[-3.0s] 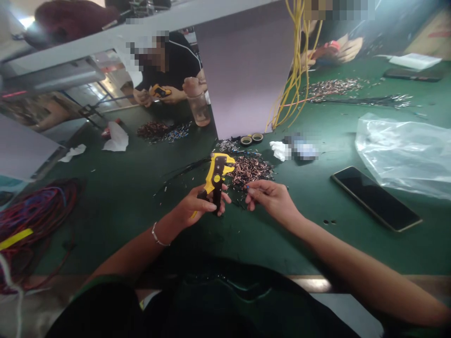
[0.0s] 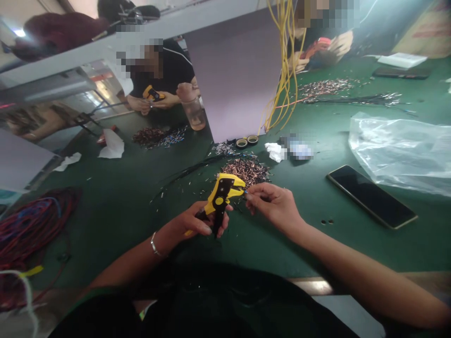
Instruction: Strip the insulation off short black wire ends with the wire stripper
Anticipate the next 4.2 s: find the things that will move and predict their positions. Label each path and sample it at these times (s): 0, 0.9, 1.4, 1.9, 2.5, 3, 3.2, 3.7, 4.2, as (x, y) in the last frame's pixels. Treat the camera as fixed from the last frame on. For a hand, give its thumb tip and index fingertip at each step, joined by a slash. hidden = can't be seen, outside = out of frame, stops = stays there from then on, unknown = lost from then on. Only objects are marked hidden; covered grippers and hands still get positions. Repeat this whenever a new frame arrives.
left hand: (206, 234)/(229, 211) (203, 235)/(229, 213) (200, 233)/(228, 217) (200, 232)/(225, 221) (202, 231)/(225, 222) (204, 234)/(225, 224) (204, 234)/(224, 223) stops

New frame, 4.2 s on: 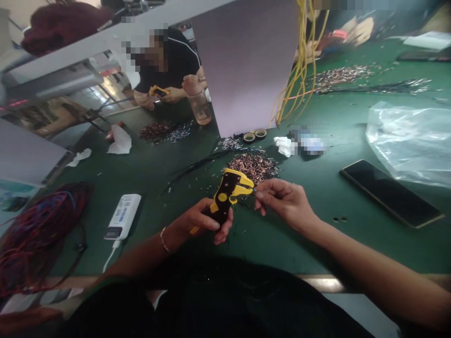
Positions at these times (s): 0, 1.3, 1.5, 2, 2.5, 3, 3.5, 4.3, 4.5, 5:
yellow and black wire stripper: (223, 196) (225, 198) (227, 196) (223, 192) (231, 200) (231, 200) (229, 195) (232, 198) stops
left hand: (217, 229)/(231, 220) (220, 232)/(228, 222) (216, 232)/(229, 222) (213, 227)/(233, 208) (222, 236)/(239, 210) (225, 238)/(241, 213) (215, 233)/(241, 209) (220, 239)/(243, 213) (219, 237)/(241, 214) (220, 237)/(241, 208)

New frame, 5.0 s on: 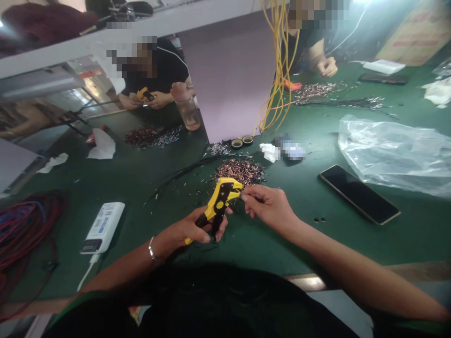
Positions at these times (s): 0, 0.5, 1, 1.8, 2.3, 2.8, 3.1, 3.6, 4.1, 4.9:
left hand: (208, 244)/(229, 213) (205, 244)/(229, 215) (200, 242)/(230, 215) (201, 243)/(230, 221) (206, 241)/(224, 228) (206, 240)/(222, 229) (208, 240)/(221, 230) (209, 243)/(218, 233) (210, 241)/(219, 231) (217, 238)/(229, 212)

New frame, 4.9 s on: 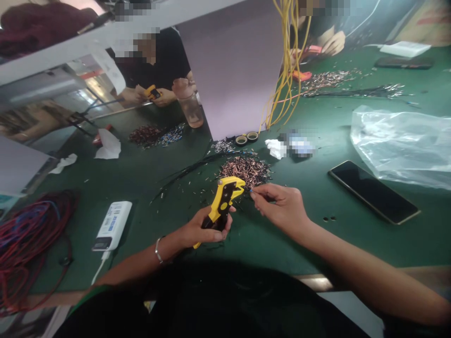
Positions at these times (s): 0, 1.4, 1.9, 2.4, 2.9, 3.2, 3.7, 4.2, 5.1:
short black wire piece: (250, 191) (250, 193) (249, 193) (236, 208) (235, 209) (235, 209) (235, 210) (235, 208) (248, 183)
left hand: (223, 239)/(234, 212) (218, 244)/(237, 216) (216, 236)/(233, 210) (225, 244)/(229, 235) (226, 240)/(230, 231) (226, 239)/(230, 228) (227, 234)/(228, 226) (226, 226)/(227, 222) (219, 227)/(231, 206)
right hand: (255, 194)/(252, 200) (253, 196)/(254, 206) (250, 196)/(252, 204) (235, 211)/(242, 222) (235, 211)/(242, 224) (234, 213)/(239, 221) (234, 214)/(238, 221) (235, 214)/(239, 219) (246, 186)/(251, 188)

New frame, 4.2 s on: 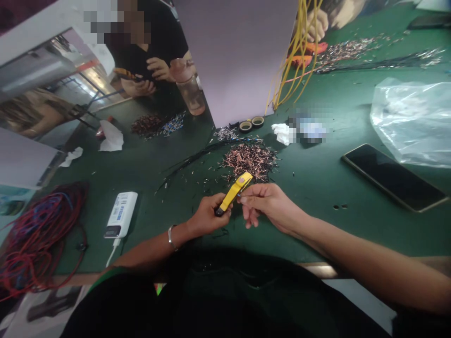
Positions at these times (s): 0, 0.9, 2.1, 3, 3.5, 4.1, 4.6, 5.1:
yellow and black wire stripper: (232, 194) (221, 187) (211, 194) (214, 200) (206, 192) (200, 183) (199, 181) (194, 168)
short black wire piece: (240, 196) (253, 171) (217, 131) hidden hidden hidden hidden hidden
thin black wires: hidden hidden hidden hidden (293, 183) (258, 178) (253, 175) (251, 184)
left hand: (231, 215)/(231, 211) (223, 216)/(235, 195) (211, 229)/(227, 201) (211, 240)/(229, 207) (206, 226)/(220, 198) (202, 218)/(215, 185) (199, 218)/(214, 186) (196, 203)/(211, 172)
right hand: (240, 203)/(244, 207) (251, 174)/(256, 177) (221, 134)/(216, 134) unknown

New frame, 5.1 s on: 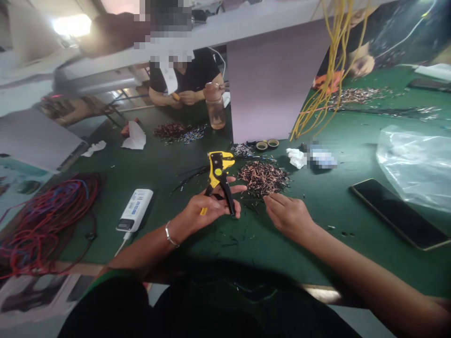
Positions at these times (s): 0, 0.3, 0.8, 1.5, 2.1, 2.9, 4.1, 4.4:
yellow and black wire stripper: (218, 175) (222, 171) (227, 178) (233, 194) (234, 196) (233, 194) (250, 210) (255, 218)
thin black wires: (263, 197) (255, 201) (259, 204) (272, 192) (271, 193) (267, 199) (277, 221) (284, 243)
left hand: (217, 206)/(232, 181) (223, 206)/(236, 178) (222, 216)/(242, 187) (223, 232)/(248, 205) (223, 231)/(248, 208) (224, 228)/(247, 205) (240, 231)/(249, 206) (236, 230)/(247, 203)
right hand: (266, 203)/(260, 203) (261, 205)/(252, 202) (264, 205)/(256, 209) (277, 193)/(269, 193) (277, 195)/(268, 196) (272, 200)/(265, 202) (267, 213)/(261, 222) (264, 215)/(263, 227)

